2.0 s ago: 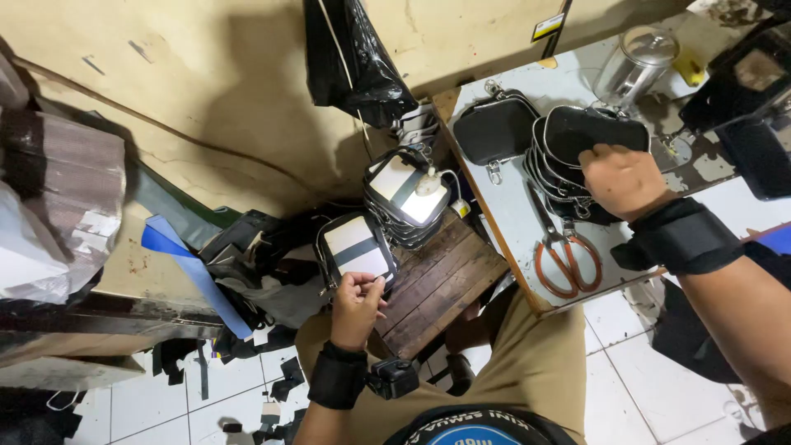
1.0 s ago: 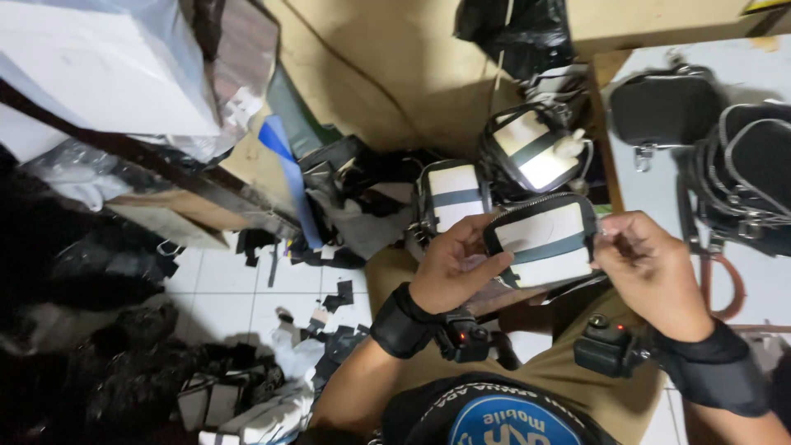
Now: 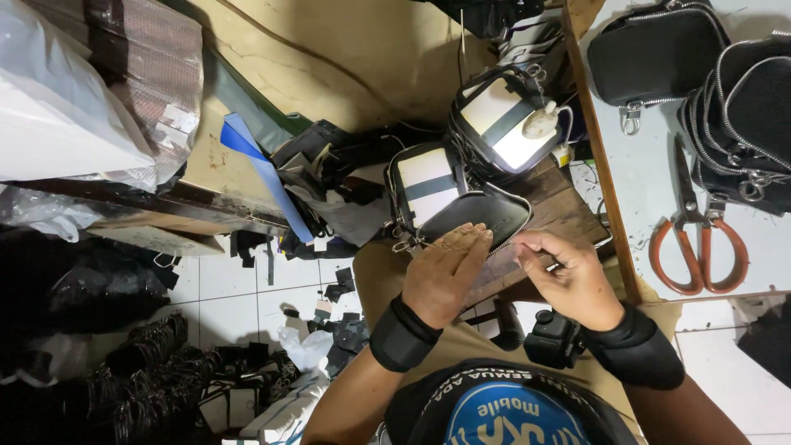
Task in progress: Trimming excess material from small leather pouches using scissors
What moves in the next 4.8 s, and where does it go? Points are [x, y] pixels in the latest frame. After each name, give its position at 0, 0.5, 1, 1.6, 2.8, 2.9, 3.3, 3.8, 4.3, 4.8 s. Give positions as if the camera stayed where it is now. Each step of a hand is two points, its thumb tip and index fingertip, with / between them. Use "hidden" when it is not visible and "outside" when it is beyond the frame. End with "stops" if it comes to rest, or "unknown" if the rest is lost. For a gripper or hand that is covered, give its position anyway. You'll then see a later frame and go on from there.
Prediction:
black zippered leather pouch panel with cream lining: [477, 221] [480, 229] [489, 249] [491, 238] [470, 221] [470, 219] [490, 234] [482, 224] stops
right hand: [514, 254]/[508, 245] [512, 263]/[505, 262] [524, 253]/[511, 235] [519, 257]/[502, 255] [544, 247]/[543, 230] [532, 250]/[534, 232] [505, 260]/[515, 241] [507, 261]/[506, 244] [511, 252]/[503, 250] [509, 252]/[500, 250]

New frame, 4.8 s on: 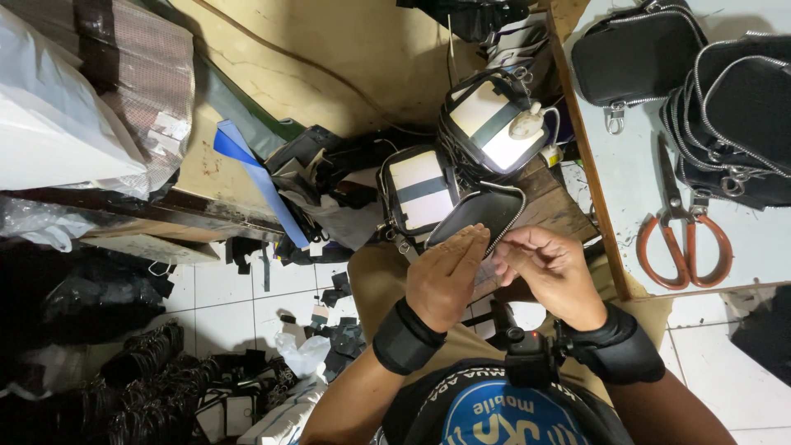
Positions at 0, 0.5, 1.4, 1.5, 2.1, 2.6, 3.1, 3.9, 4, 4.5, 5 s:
black zippered leather pouch panel with cream lining: [476, 221] [479, 219] [476, 220] [476, 220] [483, 223] [495, 244] [493, 251] [493, 261] [493, 262] [492, 269] [493, 275]
left hand: [480, 248]/[493, 233] [481, 249]/[495, 234] [478, 246]/[489, 231] [478, 249]/[488, 235] [474, 241]/[483, 222] [488, 235]/[487, 221] [483, 234]/[485, 219] [484, 238]/[485, 228] [485, 238]/[486, 228] [481, 241]/[485, 233] [483, 246]/[485, 237]
right hand: [503, 248]/[494, 247] [503, 251]/[497, 251] [505, 256]/[495, 250] [506, 255]/[498, 247] [514, 236]/[511, 224] [506, 225]/[508, 224] [512, 238]/[496, 230] [501, 228]/[496, 223] [500, 230]/[495, 224] [502, 233]/[497, 233] [494, 231]/[496, 226]

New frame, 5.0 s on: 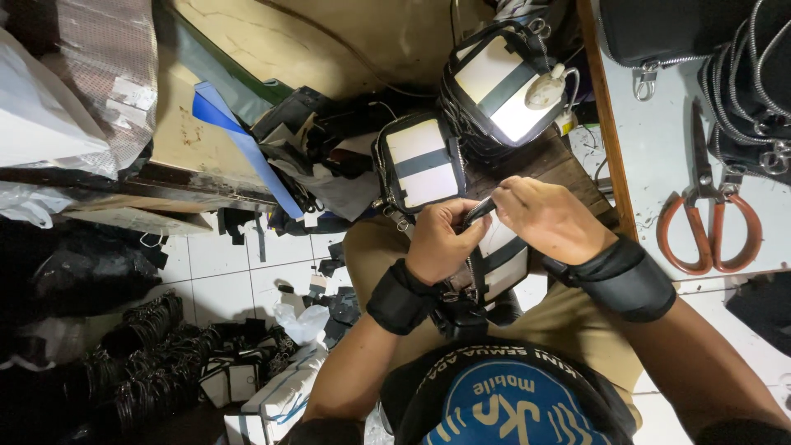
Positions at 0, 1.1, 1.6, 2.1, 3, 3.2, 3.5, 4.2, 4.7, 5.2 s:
black zippered leather pouch panel with cream lining: [498, 250] [493, 216] [500, 216] [484, 213] [486, 209] [490, 209] [476, 201] [485, 212] [491, 210] [496, 209]
orange-handled scissors: [706, 193] [702, 190] [707, 182] [671, 210] [527, 239] [532, 240] [549, 242] [527, 238] stops
left hand: [488, 220]/[490, 210] [482, 210]/[480, 202] [486, 210]/[486, 204] [465, 203]/[467, 194] [467, 199]/[467, 192] [469, 200]/[467, 187] [462, 201]/[463, 191] [467, 203]/[457, 204] [484, 213]/[463, 204] [484, 209]/[464, 184]
right hand: [500, 203]/[503, 197] [660, 212]/[675, 190] [683, 213]/[725, 189] [662, 245]/[685, 203] [529, 265]/[531, 216] [529, 267]/[531, 226] [543, 262]/[547, 229] [534, 266]/[539, 220] [533, 269]/[541, 222] [528, 260]/[534, 233]

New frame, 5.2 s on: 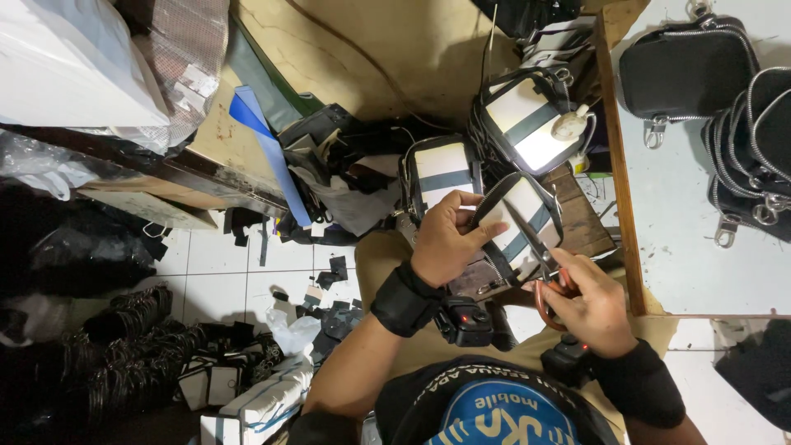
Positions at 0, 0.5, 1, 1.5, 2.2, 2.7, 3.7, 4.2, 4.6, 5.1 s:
black zippered leather pouch panel with cream lining: [517, 229] [505, 208] [505, 247] [485, 235] [491, 223] [498, 223] [467, 217] [483, 223] [496, 220] [459, 196]
orange-handled scissors: [546, 261] [543, 250] [569, 233] [548, 261] [532, 270] [537, 268] [564, 233] [569, 233] [589, 221] [586, 216]
left hand: [506, 226]/[488, 203] [492, 213]/[489, 202] [497, 212]/[496, 221] [475, 190]/[467, 220] [473, 188]/[466, 218] [478, 191]/[475, 209] [436, 189]/[438, 206] [436, 192]/[443, 210] [434, 207]/[438, 172] [462, 209]/[448, 224]
right hand: [538, 282]/[547, 257] [538, 267]/[547, 239] [543, 236]/[556, 219] [533, 289]/[542, 258] [529, 292]/[528, 265] [532, 293]/[526, 259] [547, 249]/[554, 229] [529, 241]/[542, 229] [546, 238]/[553, 226] [550, 224]/[553, 217]

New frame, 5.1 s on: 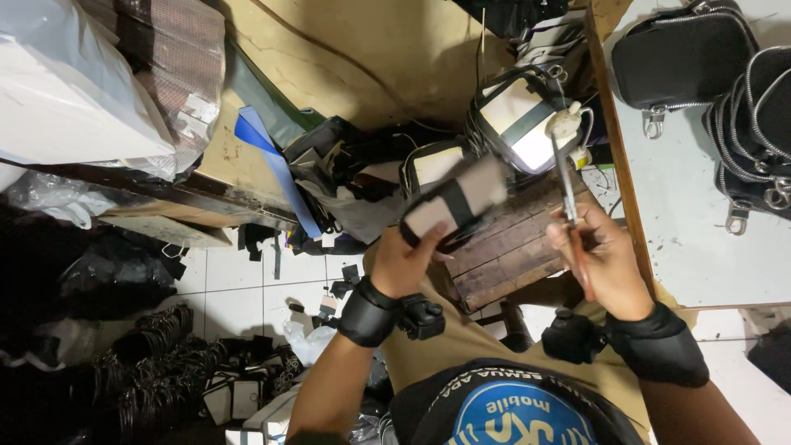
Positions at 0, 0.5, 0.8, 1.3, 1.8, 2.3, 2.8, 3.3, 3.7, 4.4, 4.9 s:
black zippered leather pouch panel with cream lining: [455, 203] [426, 188] [444, 191] [462, 190] [474, 198] [471, 200] [475, 199] [491, 206] stops
orange-handled scissors: [572, 220] [537, 235] [522, 229] stops
left hand: [457, 216]/[447, 231] [437, 207]/[436, 203] [459, 210]/[457, 207] [494, 212]/[472, 205] [496, 227]/[484, 226] [486, 218]/[471, 218] [493, 229]/[480, 219] [507, 245]/[509, 220] [497, 236]/[494, 221] [494, 231]/[492, 225] [501, 234]/[497, 225]
right hand: [548, 225]/[551, 217] [537, 252]/[539, 226] [529, 253]/[533, 229] [523, 224]/[532, 203] [515, 238]/[505, 223] [527, 223]/[523, 221] [526, 217]/[520, 206] [521, 225]/[516, 216] [520, 223]/[519, 223] [527, 219]/[523, 213] [524, 227]/[522, 226]

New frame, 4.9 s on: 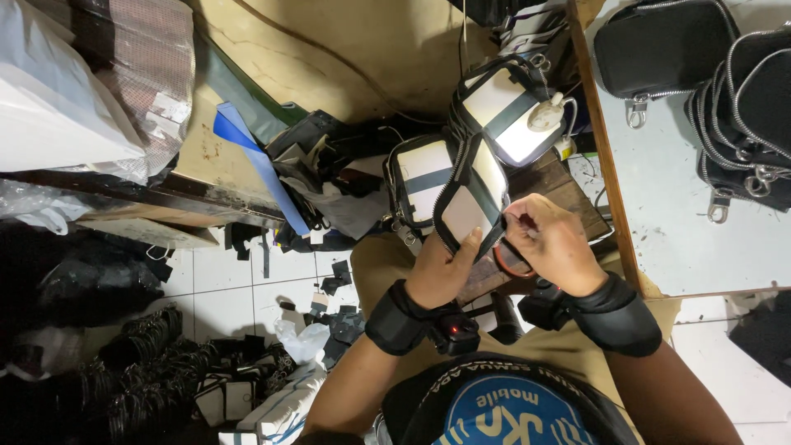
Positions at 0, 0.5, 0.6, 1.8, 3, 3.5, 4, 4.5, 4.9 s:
black zippered leather pouch panel with cream lining: [471, 199] [473, 200] [473, 200] [500, 207] [462, 192] [463, 190] [470, 195] [456, 192] [464, 196]
left hand: [485, 230]/[481, 220] [491, 227]/[491, 220] [488, 226]/[487, 220] [472, 257]/[482, 226] [460, 234]/[465, 198] [456, 239]/[462, 231] [465, 232]/[468, 220] [459, 231]/[455, 244] [469, 228]/[468, 226]
right hand: [509, 221]/[506, 220] [506, 216]/[501, 211] [508, 215]/[504, 210] [518, 213]/[515, 208] [511, 216]/[510, 205] [505, 218]/[503, 219] [519, 233]/[511, 233] [514, 219]/[506, 217] [504, 223]/[502, 210]

